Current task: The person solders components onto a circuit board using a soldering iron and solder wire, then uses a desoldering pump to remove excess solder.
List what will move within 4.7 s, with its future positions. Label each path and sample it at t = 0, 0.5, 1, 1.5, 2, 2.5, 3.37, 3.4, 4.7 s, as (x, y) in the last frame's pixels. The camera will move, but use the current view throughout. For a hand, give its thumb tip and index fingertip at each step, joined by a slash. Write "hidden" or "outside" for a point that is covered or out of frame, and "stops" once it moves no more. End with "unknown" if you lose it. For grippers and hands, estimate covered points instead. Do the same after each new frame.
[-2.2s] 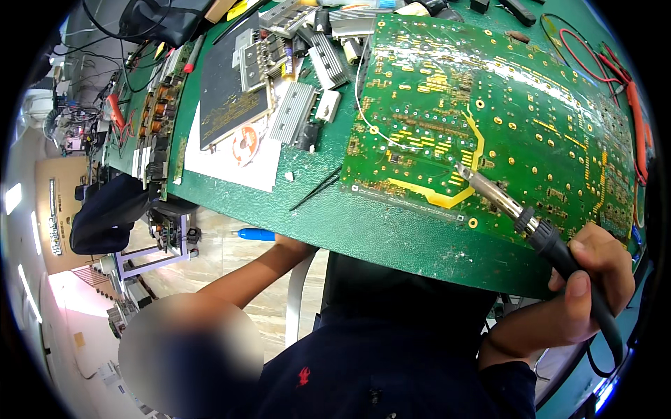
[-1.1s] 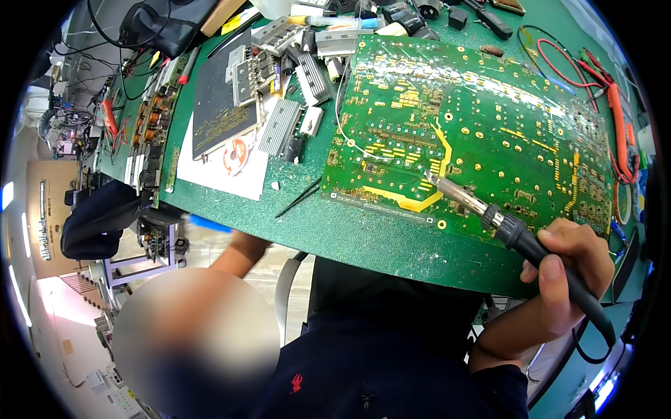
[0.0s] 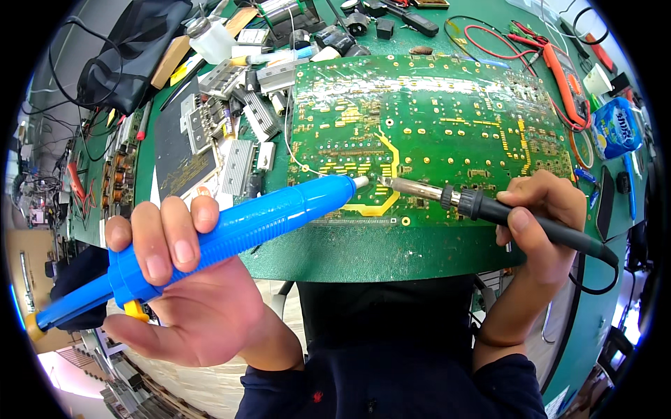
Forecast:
black soldering iron: (474, 204) (471, 208) (472, 210) (470, 204) (497, 185) (550, 163) (492, 255) (487, 264) (551, 229)
blue desoldering pump: (204, 243) (231, 228) (229, 239) (160, 311) (150, 343) (253, 307) (335, 306) (334, 303) (319, 296)
left hand: (108, 339)/(116, 240) (122, 338)/(138, 217) (135, 368)/(154, 226) (130, 395)/(107, 344) (119, 376)/(106, 347) (273, 315)/(245, 300) (361, 299)/(347, 304) (362, 298)/(350, 303) (322, 290)/(320, 283)
right hand: (516, 217)/(509, 201) (513, 224)/(514, 199) (513, 230)/(521, 196) (514, 216)/(508, 199) (553, 200)/(529, 180) (578, 326)/(550, 212) (545, 379)/(503, 305) (540, 384)/(492, 312) (559, 337)/(552, 279)

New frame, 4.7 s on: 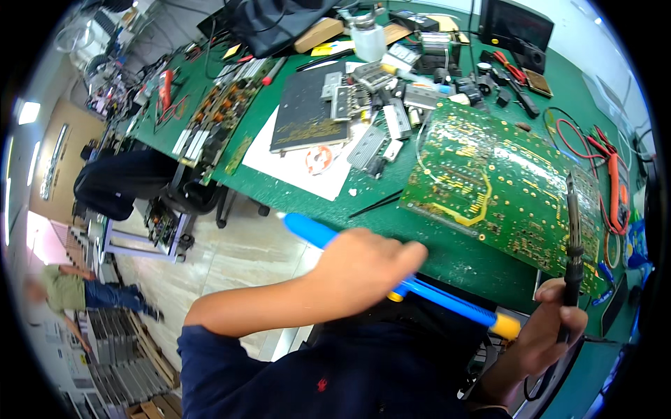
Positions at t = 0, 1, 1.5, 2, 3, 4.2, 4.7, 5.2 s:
black soldering iron: (574, 270) (563, 256) (538, 221) (538, 225) (533, 238) (522, 249) stops
blue desoldering pump: (386, 274) (301, 116) (284, 117) stops
silver solder wire: (417, 157) (417, 157) (417, 157) (418, 154) (432, 168) stops
left hand: (394, 269)/(401, 259) (313, 104)/(309, 75) (405, 160)/(424, 157) (406, 150)/(417, 145) (428, 182)/(439, 169) (432, 190)/(442, 174) (431, 188)/(442, 174) (428, 183)/(439, 174)
right hand: (560, 361)/(566, 308) (586, 309)/(578, 254) (587, 241)/(554, 219) (587, 241)/(553, 223) (568, 240)/(553, 237) (542, 262)/(541, 255) (544, 257)/(542, 255) (537, 255)/(540, 240)

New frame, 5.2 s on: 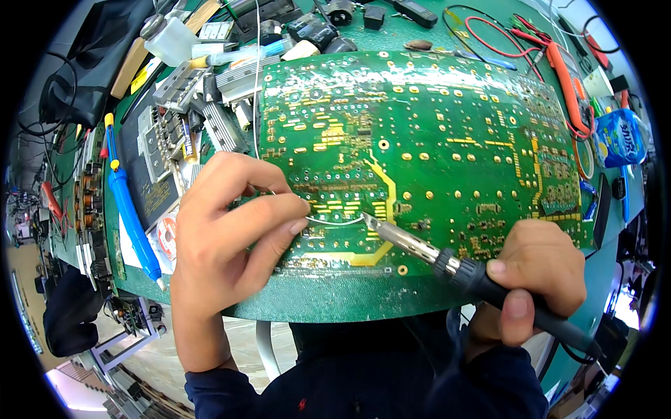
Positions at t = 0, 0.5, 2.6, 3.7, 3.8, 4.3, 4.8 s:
black soldering iron: (468, 277) (466, 265) (500, 199) (495, 208) (492, 212) (474, 214) (470, 216)
blue desoldering pump: (123, 199) (123, 199) (123, 199) (123, 199) (123, 199) (129, 191) (130, 181)
silver solder wire: (283, 201) (291, 199) (315, 192) (309, 191) (292, 189) (258, 171) (258, 171)
left hand: (289, 223)/(296, 206) (289, 209)/(292, 200) (295, 201)/(295, 194) (285, 199)/(285, 193) (269, 201)/(272, 193) (131, 160)/(116, 149) (121, 162)/(119, 172)
right hand: (500, 290)/(501, 259) (508, 277)/(503, 257) (555, 185)/(510, 179) (549, 195)/(509, 189) (545, 196)/(507, 194) (522, 197)/(494, 203) (512, 198)/(491, 207)

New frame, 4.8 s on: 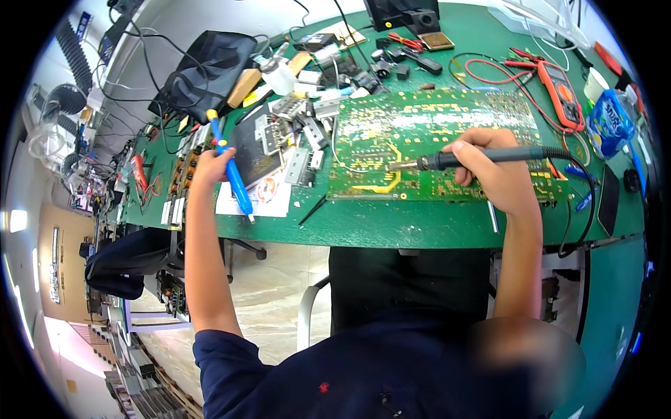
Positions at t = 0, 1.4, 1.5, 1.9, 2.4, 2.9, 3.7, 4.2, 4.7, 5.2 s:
black soldering iron: (436, 161) (441, 167) (442, 166) (437, 164) (435, 166) (441, 163) (484, 160) (453, 220) (412, 248) (398, 236)
blue desoldering pump: (231, 168) (280, 192) (283, 188) (289, 184) (290, 189) (300, 202) (301, 266) (353, 278) (356, 272) (345, 262)
left hand: (233, 148)/(226, 157) (204, 222)/(237, 165) (204, 220)/(240, 162) (214, 226)/(248, 157) (220, 239)/(252, 164) (255, 228)/(244, 195) (303, 270)/(289, 257) (367, 278)/(368, 268) (389, 277)/(392, 272) (391, 278)/(389, 272)
right hand: (456, 146)/(452, 160) (469, 142)/(462, 153) (468, 144)/(462, 154) (465, 147)/(455, 157) (464, 149)/(456, 157) (450, 157)/(450, 169) (535, 217)/(488, 168) (520, 308)/(448, 255) (457, 299)/(410, 276) (434, 300)/(394, 272)

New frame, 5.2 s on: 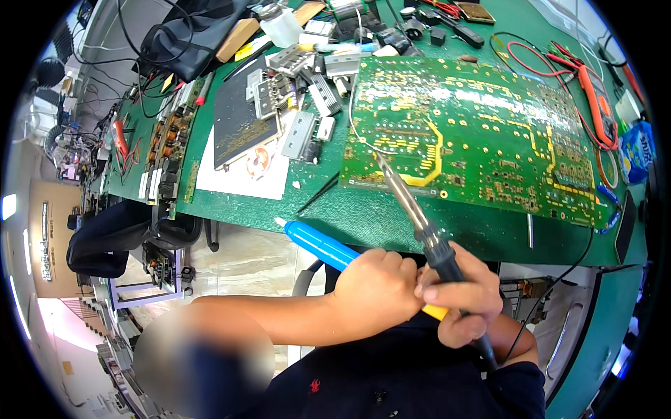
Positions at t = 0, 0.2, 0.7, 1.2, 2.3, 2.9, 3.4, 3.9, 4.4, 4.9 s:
black soldering iron: (439, 253) (441, 267) (577, 184) (512, 140) (525, 170) (515, 171) (500, 164) stops
blue desoldering pump: (356, 265) (339, 264) (262, 131) (230, 107) (259, 105) stops
silver solder wire: (351, 124) (351, 124) (351, 124) (351, 124) (360, 143) (349, 141) (367, 146) (364, 140) stops
left hand: (409, 285)/(408, 279) (390, 280)/(388, 272) (258, 160)/(244, 126) (236, 99)/(218, 74) (338, 142)/(354, 136) (334, 142)/(338, 132) (351, 151)/(359, 139) (351, 148)/(362, 134) (358, 154)/(367, 140) (362, 154)/(369, 139)
right hand: (477, 344)/(427, 297) (489, 353)/(434, 299) (583, 267)/(581, 214) (557, 158)/(539, 127) (586, 160)/(542, 142) (572, 154)/(537, 155) (551, 140)/(525, 154) (548, 143)/(525, 159) (540, 149)/(523, 160) (546, 146)/(524, 157)

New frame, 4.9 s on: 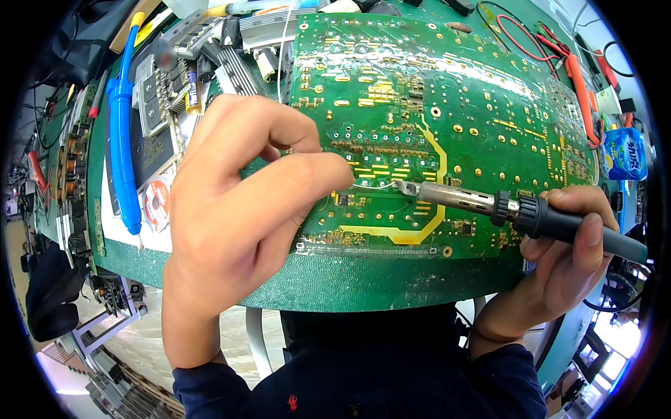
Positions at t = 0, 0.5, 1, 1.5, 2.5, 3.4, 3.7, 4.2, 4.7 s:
right hand: (606, 221)/(553, 195) (600, 228)/(552, 195) (597, 227)/(551, 198) (595, 226)/(551, 197) (585, 220)/(556, 199) stops

